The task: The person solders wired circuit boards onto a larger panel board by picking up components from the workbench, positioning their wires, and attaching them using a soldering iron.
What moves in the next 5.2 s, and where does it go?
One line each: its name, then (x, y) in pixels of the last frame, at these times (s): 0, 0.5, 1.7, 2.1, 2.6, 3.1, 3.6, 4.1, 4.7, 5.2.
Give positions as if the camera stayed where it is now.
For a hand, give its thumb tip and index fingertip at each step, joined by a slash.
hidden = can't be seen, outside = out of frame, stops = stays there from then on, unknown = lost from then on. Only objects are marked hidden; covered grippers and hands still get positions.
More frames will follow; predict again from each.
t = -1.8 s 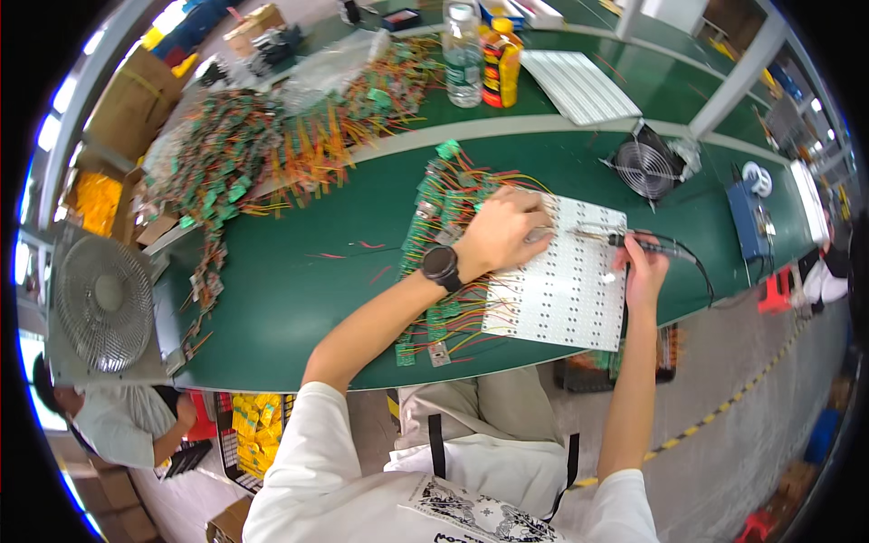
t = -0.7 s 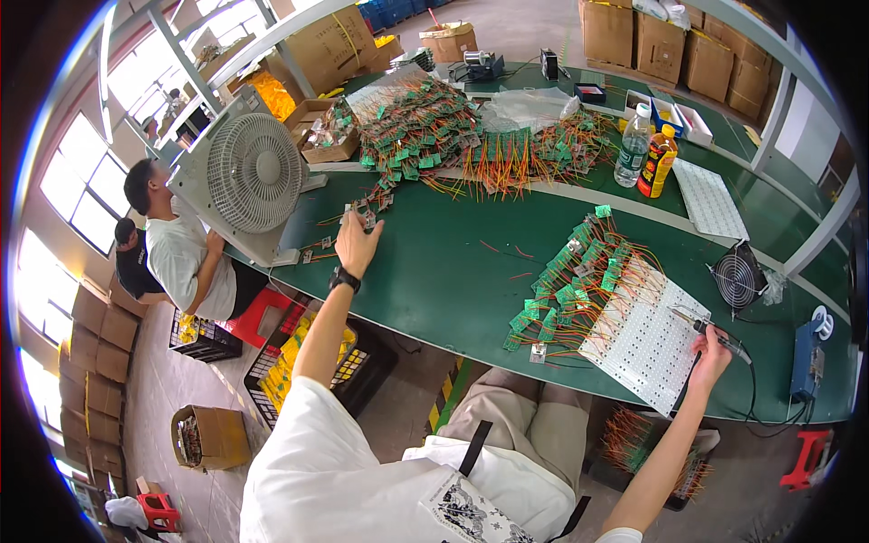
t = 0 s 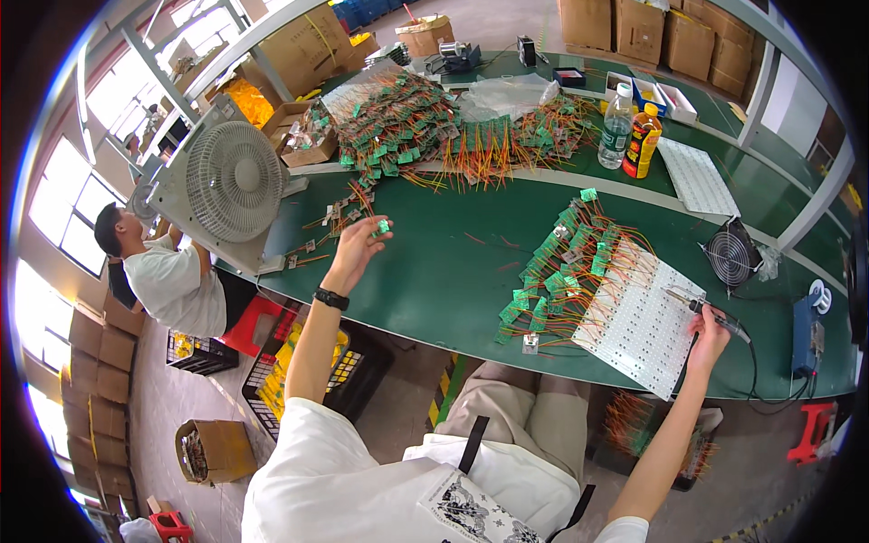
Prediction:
small green wired circuit board: (384, 227) (488, 242) hidden hidden hidden hidden hidden hidden hidden hidden
left hand: (374, 222)/(384, 218) (482, 228)/(485, 230) (634, 289)/(634, 285) (632, 287)/(632, 285) (632, 286)/(631, 284) (631, 286)/(629, 285) (630, 287)/(629, 285) (641, 299)/(638, 294) (636, 295)/(638, 292) (629, 295)/(632, 292)
right hand: (708, 307)/(705, 305) (705, 307)/(703, 307) (700, 312)/(701, 309) stops

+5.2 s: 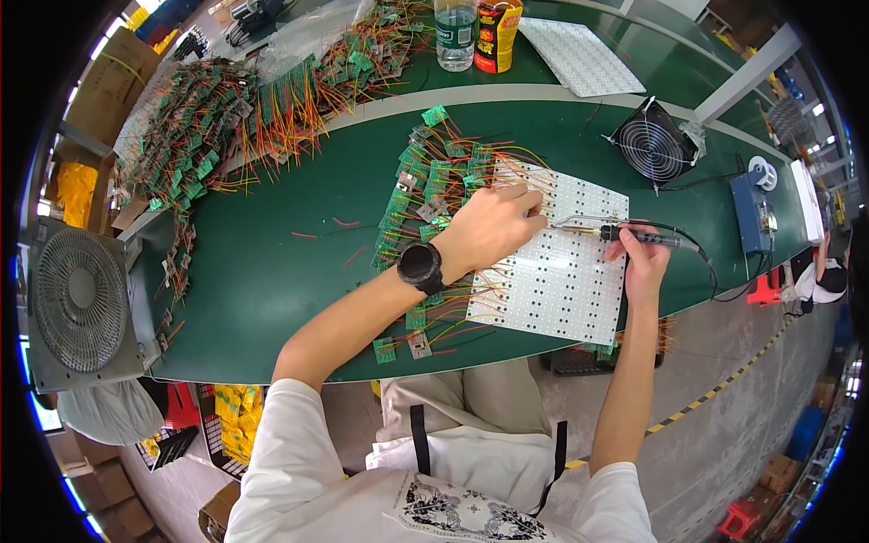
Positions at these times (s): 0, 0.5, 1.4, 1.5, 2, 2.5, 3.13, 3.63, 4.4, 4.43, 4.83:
small green wired circuit board: hidden hidden hidden hidden hidden (163, 274) (215, 307) (254, 282) (475, 224) (482, 225) (519, 233)
left hand: (528, 229)/(531, 225) (528, 230)/(528, 224) (529, 230)/(528, 226) (530, 230)/(529, 226) (528, 230)/(522, 217) (197, 273)/(181, 273) (218, 291)/(219, 291) (251, 276)/(245, 271) (484, 185)/(486, 178) (500, 180)/(502, 173) (539, 204)/(549, 196)
right hand: (624, 232)/(624, 225) (623, 233)/(622, 226) (627, 232)/(625, 223) (629, 230)/(627, 222) (634, 220)/(630, 217) (630, 215)/(625, 214) (631, 217)/(626, 215) (628, 218)/(625, 213) (628, 222)/(626, 220) stops

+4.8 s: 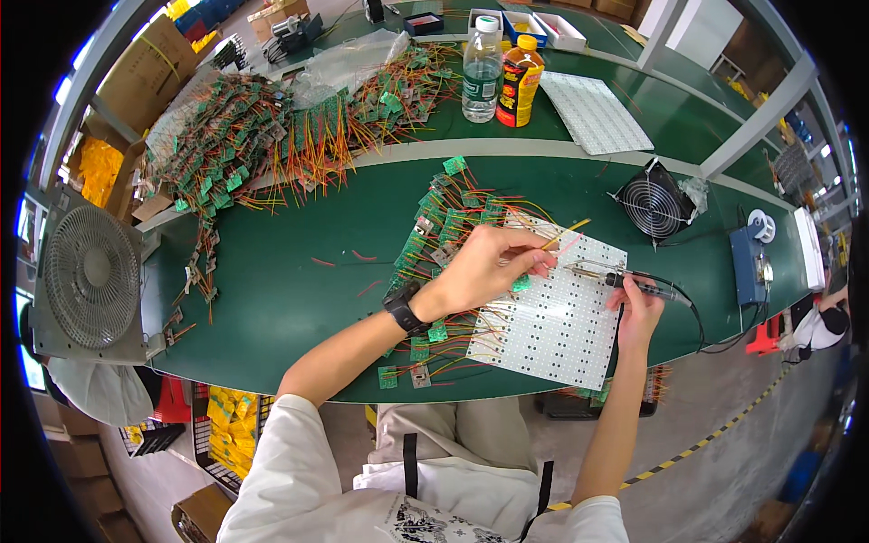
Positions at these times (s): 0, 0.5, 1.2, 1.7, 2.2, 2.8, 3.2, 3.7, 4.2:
soldering iron: (629, 284) (632, 283) (648, 286) (626, 290) (624, 290) (623, 291) (626, 291) stops
left hand: (542, 256)/(552, 250) (547, 277)/(543, 280) (539, 285)/(533, 284) (535, 283)/(531, 281) (533, 283)/(531, 280) (533, 283)/(529, 280) (534, 281)/(531, 279) (544, 283)/(537, 276) (552, 293)/(536, 286)
right hand: (628, 278)/(628, 274) (634, 278)/(631, 272) (649, 282)/(650, 275) (627, 287)/(626, 280) (624, 289)/(622, 279) (623, 288)/(621, 280) (628, 287)/(625, 280) stops

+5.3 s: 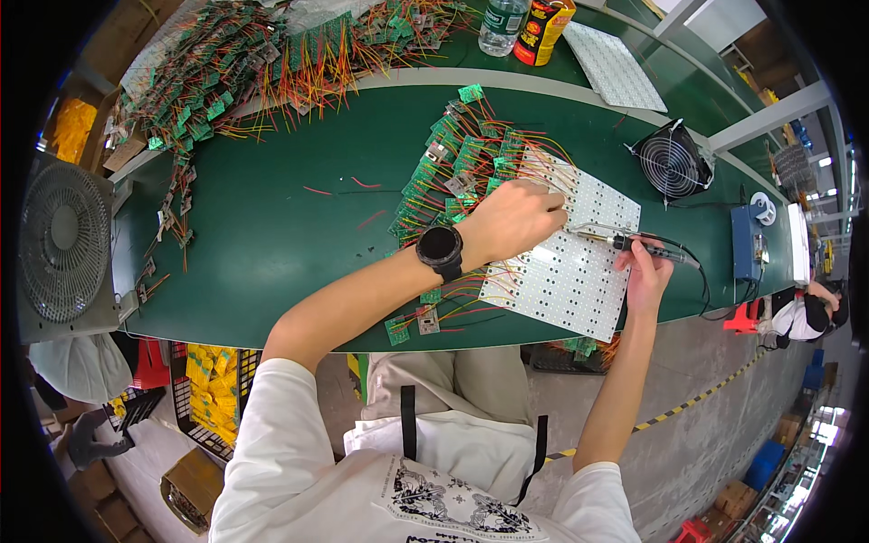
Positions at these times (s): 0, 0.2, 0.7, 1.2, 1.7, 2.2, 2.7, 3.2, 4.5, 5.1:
small green wired circuit board: hidden hidden hidden hidden (143, 238) (155, 238) (206, 269) (385, 293) hidden hidden
left hand: (552, 226)/(547, 221) (552, 226)/(545, 221) (552, 226)/(544, 221) (552, 225)/(545, 222) (558, 220)/(549, 206) (178, 232)/(162, 238) (201, 251)/(201, 244) (371, 224)/(379, 218) (540, 240)/(539, 234) (538, 238)/(537, 233)

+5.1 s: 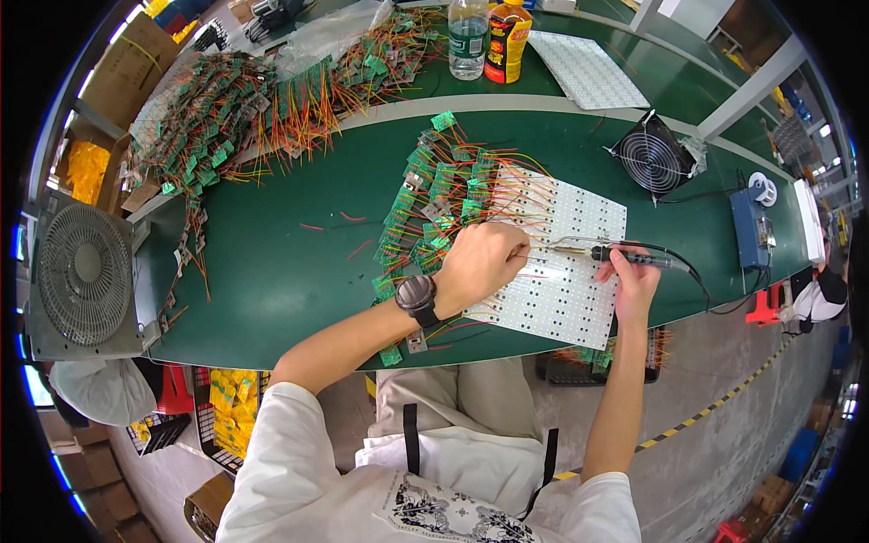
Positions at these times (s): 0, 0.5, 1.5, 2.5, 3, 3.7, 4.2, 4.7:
left hand: (519, 252)/(518, 247) (518, 253)/(517, 248) (537, 258)/(524, 253) (535, 259)/(531, 250) (526, 252)/(524, 249) stops

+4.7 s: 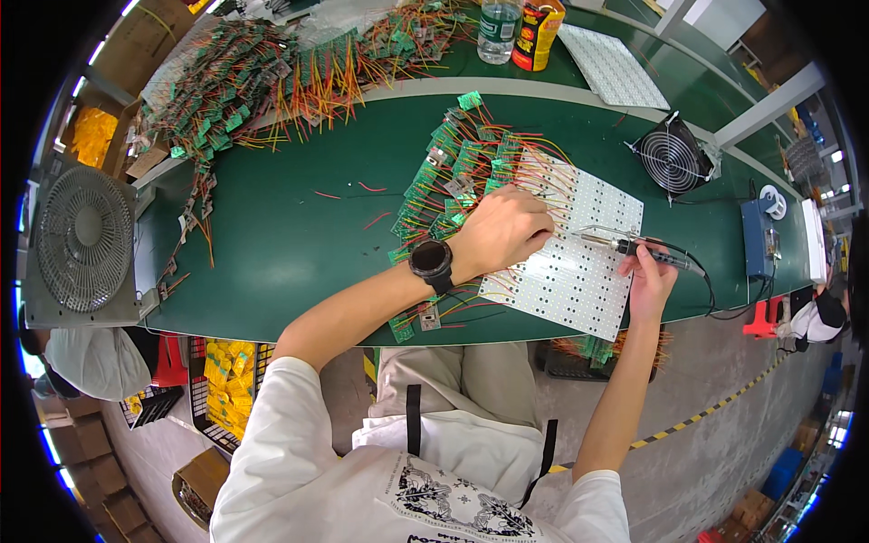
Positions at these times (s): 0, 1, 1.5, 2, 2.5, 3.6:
small green wired circuit board: (205, 209) (200, 216) (205, 204) (238, 232) (448, 277) hidden
left hand: (547, 236)/(544, 230) (214, 209)/(200, 209) (213, 196)/(207, 197) (238, 216)/(244, 206) (468, 234)/(474, 234) (559, 250)/(553, 249)

